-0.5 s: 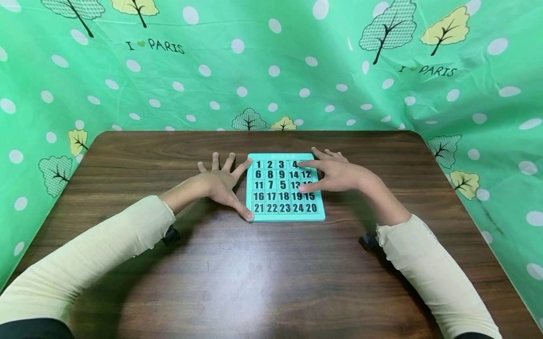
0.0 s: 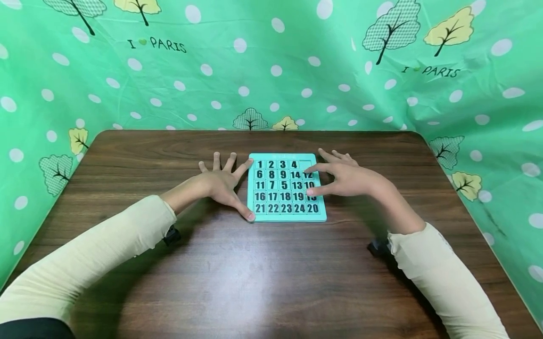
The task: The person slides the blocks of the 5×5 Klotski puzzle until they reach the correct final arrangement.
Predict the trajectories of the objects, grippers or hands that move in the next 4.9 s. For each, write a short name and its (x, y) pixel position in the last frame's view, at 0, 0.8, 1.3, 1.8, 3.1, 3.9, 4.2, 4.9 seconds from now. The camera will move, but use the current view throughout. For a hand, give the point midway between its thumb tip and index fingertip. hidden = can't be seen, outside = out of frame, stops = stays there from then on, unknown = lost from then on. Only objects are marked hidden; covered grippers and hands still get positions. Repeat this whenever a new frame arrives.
number 5 tile: (284, 186) (284, 186) (284, 186) (284, 186) (284, 186) (284, 186) (284, 186) (291, 174)
number 9 tile: (283, 175) (283, 175) (283, 175) (284, 174) (296, 174) (296, 174) (296, 178) (296, 185)
number 14 tile: (295, 175) (295, 175) (307, 174) hidden (307, 174) stops
right hand: (314, 184) (311, 180) (318, 186) (296, 186) (306, 191) (300, 191) (306, 190) (301, 187)

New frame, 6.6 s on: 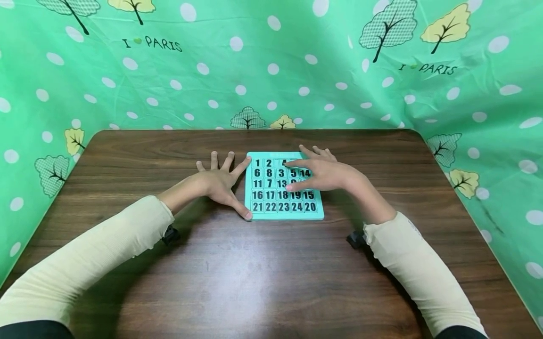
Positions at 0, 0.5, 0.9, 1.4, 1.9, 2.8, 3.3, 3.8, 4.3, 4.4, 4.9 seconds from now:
number 5 tile: (294, 173) (293, 173) (292, 163) (292, 164) (292, 164) (292, 163) (298, 163) (304, 163) hidden hidden hidden
number 14 tile: (305, 173) (305, 173) (305, 173) (305, 174) (293, 174) (293, 174) (293, 174) (293, 174) (293, 174) (293, 174) hidden
right hand: (295, 177) (301, 184) (301, 177) (316, 183) (308, 182) (306, 177) (293, 176) (298, 181) (293, 177) (293, 177) (283, 188)

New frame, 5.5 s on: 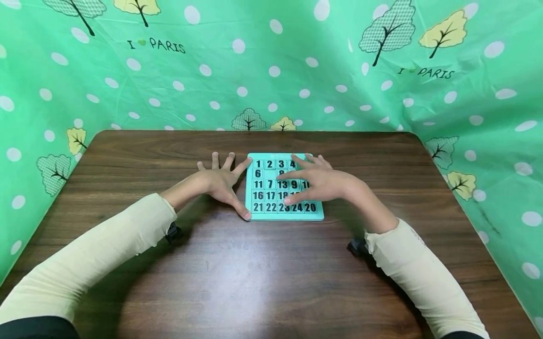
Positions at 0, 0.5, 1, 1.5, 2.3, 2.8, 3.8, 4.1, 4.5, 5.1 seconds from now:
number 7 tile: (270, 185) (270, 175) (270, 174) (270, 174) (270, 174) (261, 174) stops
number 8 tile: (282, 174) (282, 174) (282, 174) (282, 174) hidden hidden (270, 174) stops
number 11 tile: (258, 185) (258, 185) (258, 184) (271, 184) stops
number 14 tile: (294, 175) (294, 175) (294, 175) (294, 175) (294, 175) (294, 175) (294, 175) (294, 174) (282, 174) (282, 174)
right hand: (289, 192) (282, 190) (273, 196) (282, 194) (274, 193) (277, 188) (288, 187) (302, 186) (295, 189) (304, 190)

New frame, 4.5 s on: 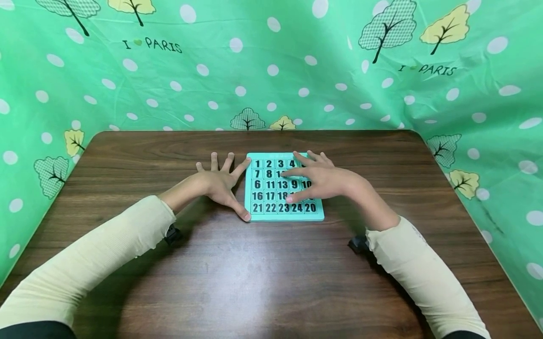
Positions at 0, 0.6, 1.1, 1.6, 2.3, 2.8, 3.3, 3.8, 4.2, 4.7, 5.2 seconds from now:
number 9 tile: (294, 185) (294, 175) (293, 175) (293, 174) (293, 174) (281, 175) stops
number 12 tile: (305, 175) (305, 175) (305, 175) (305, 175) (305, 175) (306, 175) (293, 175) (293, 175) (293, 175) (293, 175) (294, 180)
number 13 tile: (283, 185) (283, 185) (283, 185) (295, 185) (295, 185) (295, 185) (295, 185) (295, 185) (295, 185) (307, 185) (307, 185)
right hand: (295, 189) (303, 190) (295, 198) (297, 192) (302, 189) (309, 187) (308, 190) (317, 191) (309, 197) (316, 193) (306, 192)

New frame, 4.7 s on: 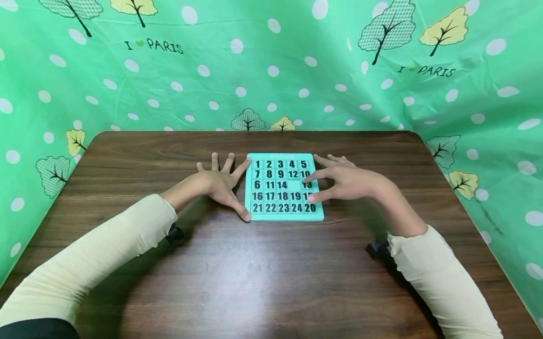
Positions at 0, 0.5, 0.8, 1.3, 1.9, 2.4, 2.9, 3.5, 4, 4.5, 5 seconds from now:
number 6 tile: (257, 186) (257, 186) (257, 186) (257, 186) (257, 186) (257, 186) (257, 186) (257, 185) (258, 174) stops
number 7 tile: (258, 175) (258, 175) (258, 175) (258, 175) (258, 175) (258, 175) (258, 174) (269, 175) stops
number 8 tile: (270, 175) (270, 175) (270, 175) (270, 175) (270, 175) (279, 175) hidden hidden hidden (281, 175) (281, 175)
number 9 tile: (281, 175) (281, 175) (281, 175) (282, 174) (293, 174) stops
right hand: (316, 193) (306, 192) (305, 196) (293, 187) (295, 184) (289, 187) (271, 188) (273, 195) (270, 188) (287, 186) (291, 197)

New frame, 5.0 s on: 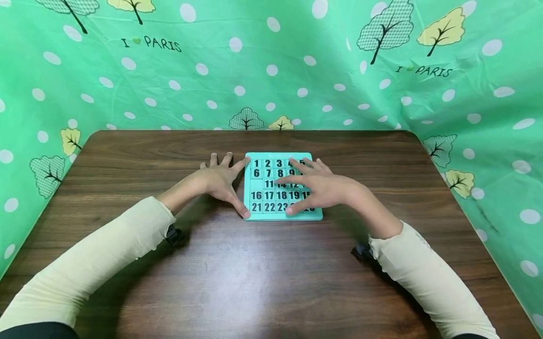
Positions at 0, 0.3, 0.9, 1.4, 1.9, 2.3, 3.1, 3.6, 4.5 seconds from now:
number 11 tile: (269, 185) (262, 185) (256, 185) stops
number 12 tile: (294, 186) (294, 186) (294, 186) (294, 186) (283, 185) stops
number 13 tile: (305, 185) (305, 185) (305, 185) (305, 185) (305, 185) (305, 185) (293, 185) stops
number 14 tile: (281, 186) (281, 186) (281, 184) (268, 185) stops
number 15 tile: (306, 196) (306, 196) (306, 196) (306, 196) (306, 196) (306, 196) (306, 196) (307, 195) (304, 184)
right hand: (290, 197) (278, 199) (293, 198) (291, 198) (297, 199) (303, 199) (306, 200) (319, 206) (294, 209)

